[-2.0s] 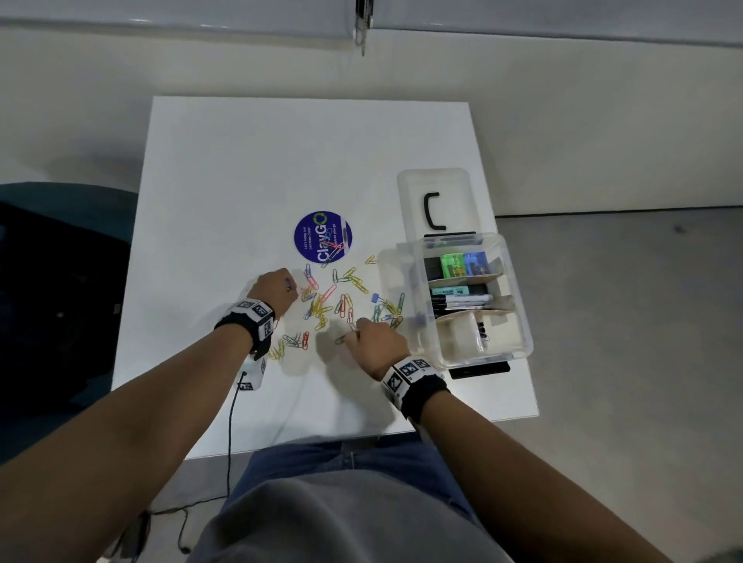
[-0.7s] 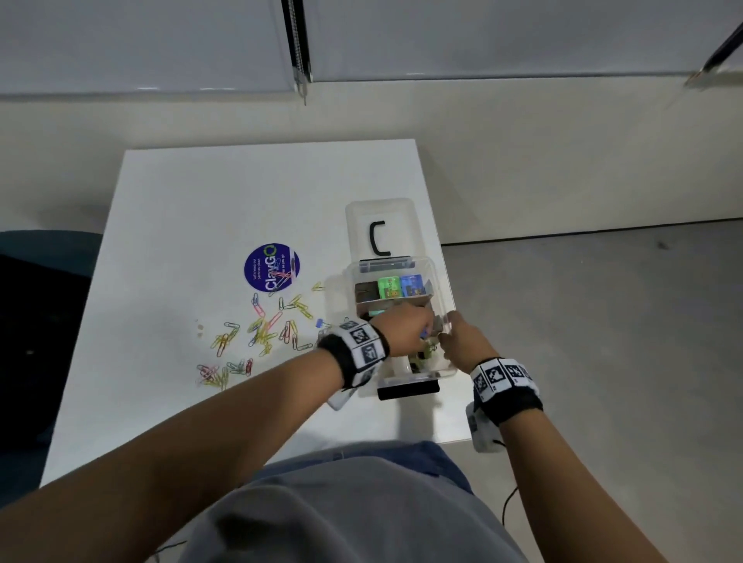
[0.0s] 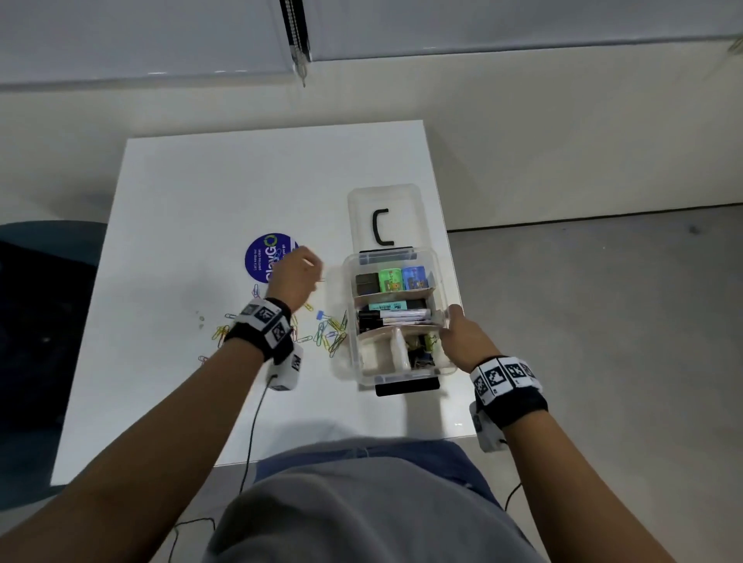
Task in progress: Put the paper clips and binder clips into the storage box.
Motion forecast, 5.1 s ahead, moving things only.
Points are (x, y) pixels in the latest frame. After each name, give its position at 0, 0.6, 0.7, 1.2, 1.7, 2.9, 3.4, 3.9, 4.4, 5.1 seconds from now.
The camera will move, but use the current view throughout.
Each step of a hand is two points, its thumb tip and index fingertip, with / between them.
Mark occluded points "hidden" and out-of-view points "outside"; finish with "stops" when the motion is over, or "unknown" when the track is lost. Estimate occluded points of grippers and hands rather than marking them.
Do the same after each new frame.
bunch of colored paper clips: (304, 330) (304, 330) (304, 330) (304, 330) (304, 330) (249, 323) (232, 324) (210, 323) (124, 341) (124, 341)
blue binder clip: (320, 315) (313, 310) (316, 297) hidden hidden hidden hidden hidden hidden hidden
left hand: (321, 271)/(325, 271) (316, 312)/(309, 306) (318, 299)/(313, 296) (397, 323)/(402, 319) (217, 337)/(210, 322) (266, 322)/(278, 298) (259, 357)/(254, 316) (239, 329)/(242, 330) (330, 328)/(335, 322) (289, 328)/(291, 305)
right hand: (450, 331)/(447, 320) (449, 337)/(445, 323) (447, 334)/(444, 321) (436, 328)/(443, 306) (287, 329)/(286, 299) (290, 339)/(289, 308) (301, 349)/(301, 317) (297, 325)/(297, 318) (351, 318)/(352, 310) (332, 327)/(327, 306)

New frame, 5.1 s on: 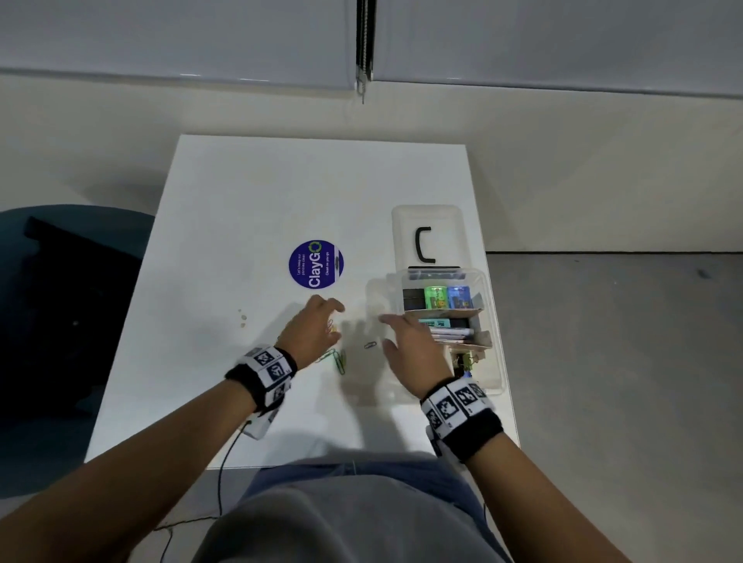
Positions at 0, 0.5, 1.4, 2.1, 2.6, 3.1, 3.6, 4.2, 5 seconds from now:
bunch of colored paper clips: (334, 342) (292, 328) (292, 335) (306, 333) (306, 333) (315, 335) (303, 342) (313, 342) (312, 346)
left hand: (341, 335)/(344, 313) (291, 369)/(291, 334) (282, 344)/(277, 341) (416, 360)/(416, 353) (363, 325)/(369, 318) (301, 339)/(310, 311) (287, 360)/(292, 322) (301, 349)/(304, 339) (389, 341)/(389, 340)
right hand: (390, 339)/(383, 318) (345, 355)/(364, 319) (333, 344)/(329, 341) (442, 361)/(437, 357) (402, 341)/(395, 334) (344, 366)/(359, 337) (314, 355)/(324, 302) (333, 363)/(330, 343) (416, 339)/(416, 341)

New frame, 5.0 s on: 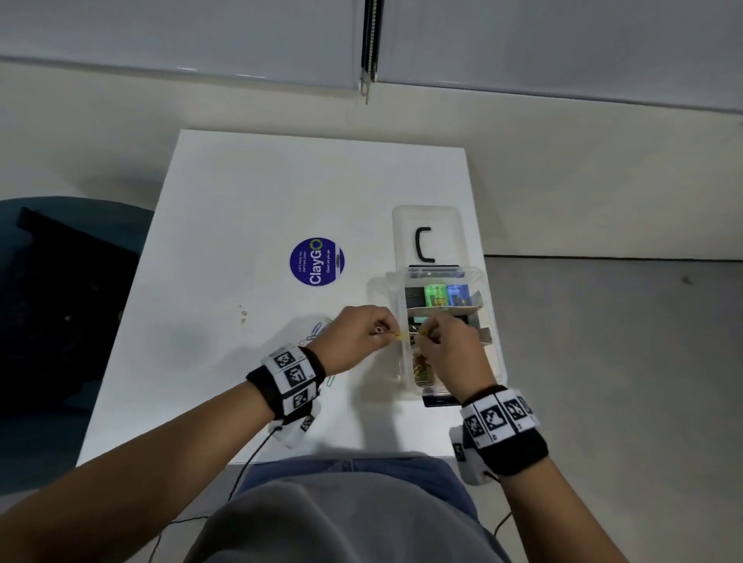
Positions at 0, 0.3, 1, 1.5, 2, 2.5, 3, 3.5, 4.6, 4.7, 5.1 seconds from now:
bunch of colored paper clips: (317, 334) (317, 334) (320, 341) (315, 344) (321, 343) (321, 330) (321, 330) (317, 345) (317, 343) (317, 343) (321, 352)
left hand: (393, 336)/(393, 335) (422, 356)/(428, 352) (318, 372)/(302, 334) (305, 355)/(303, 348) (298, 358)/(297, 356) (412, 349)/(411, 345) (380, 328)/(385, 328) (293, 365)/(289, 354) (305, 353)/(309, 343) (304, 353)/(306, 347) (301, 356)/(303, 354)
right hand: (419, 335)/(419, 336) (451, 358)/(439, 353) (339, 377)/(335, 328) (341, 350)/(333, 336) (346, 325)/(344, 327) (445, 337)/(441, 335) (413, 333)/(406, 324) (345, 364)/(344, 344) (331, 354)/(323, 338) (332, 354)/(327, 340) (344, 349)/(340, 340)

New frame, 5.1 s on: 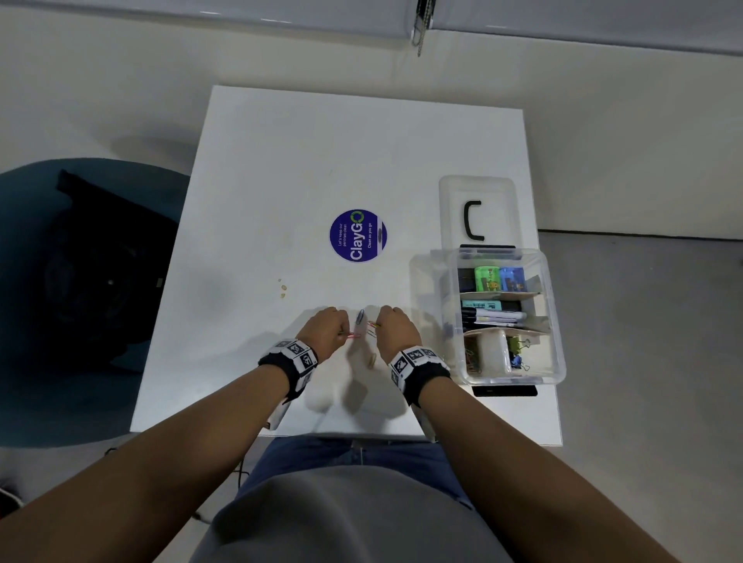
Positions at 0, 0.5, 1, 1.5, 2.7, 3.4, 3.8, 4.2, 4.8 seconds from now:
bunch of colored paper clips: (362, 331) (465, 314) (472, 355) stops
left hand: (342, 335)/(344, 332) (447, 326)/(439, 324) (469, 336)/(472, 323) (329, 348)/(337, 342) (364, 329)/(366, 324) (360, 328)/(361, 326) (356, 334)/(361, 327) (352, 334)/(361, 326) (451, 321)/(451, 318)
right hand: (387, 330)/(383, 320) (474, 308)/(477, 306) (495, 336)/(483, 329) (384, 359)/(366, 335) (396, 328)/(413, 309) (398, 319)/(399, 315) (400, 314)/(399, 303) (384, 325)/(390, 325) (484, 324)/(488, 318)

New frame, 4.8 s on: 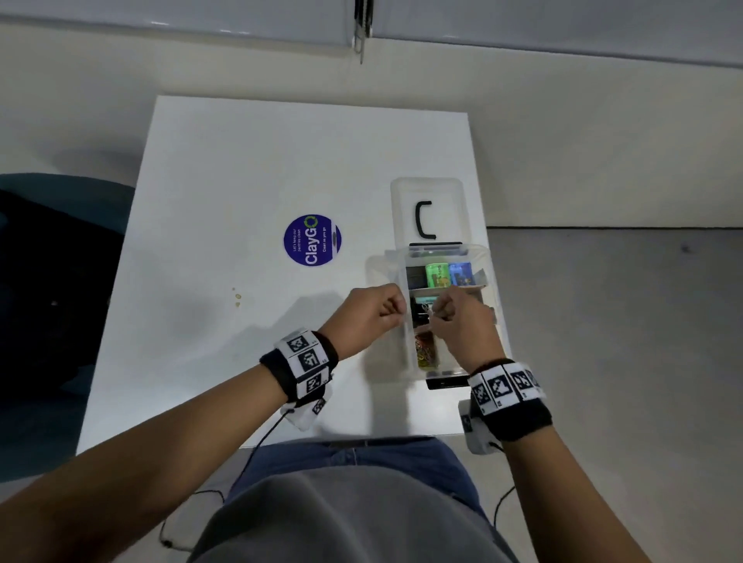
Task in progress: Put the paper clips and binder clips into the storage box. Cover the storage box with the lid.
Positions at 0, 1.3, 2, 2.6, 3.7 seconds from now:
clear plastic storage box: (449, 312) (451, 321) (410, 311) (410, 311) (375, 304)
clear lid with black handle: (430, 214) (427, 218) (396, 223) (417, 308) (373, 294)
left hand: (397, 317)/(397, 314) (390, 268)/(402, 250) (424, 267)/(412, 257) (387, 258)/(373, 240) (329, 275)/(310, 277)
right hand: (431, 318)/(433, 312) (510, 325)/(502, 278) (474, 235)/(460, 243) (476, 321)/(487, 314) (430, 269)/(450, 265)

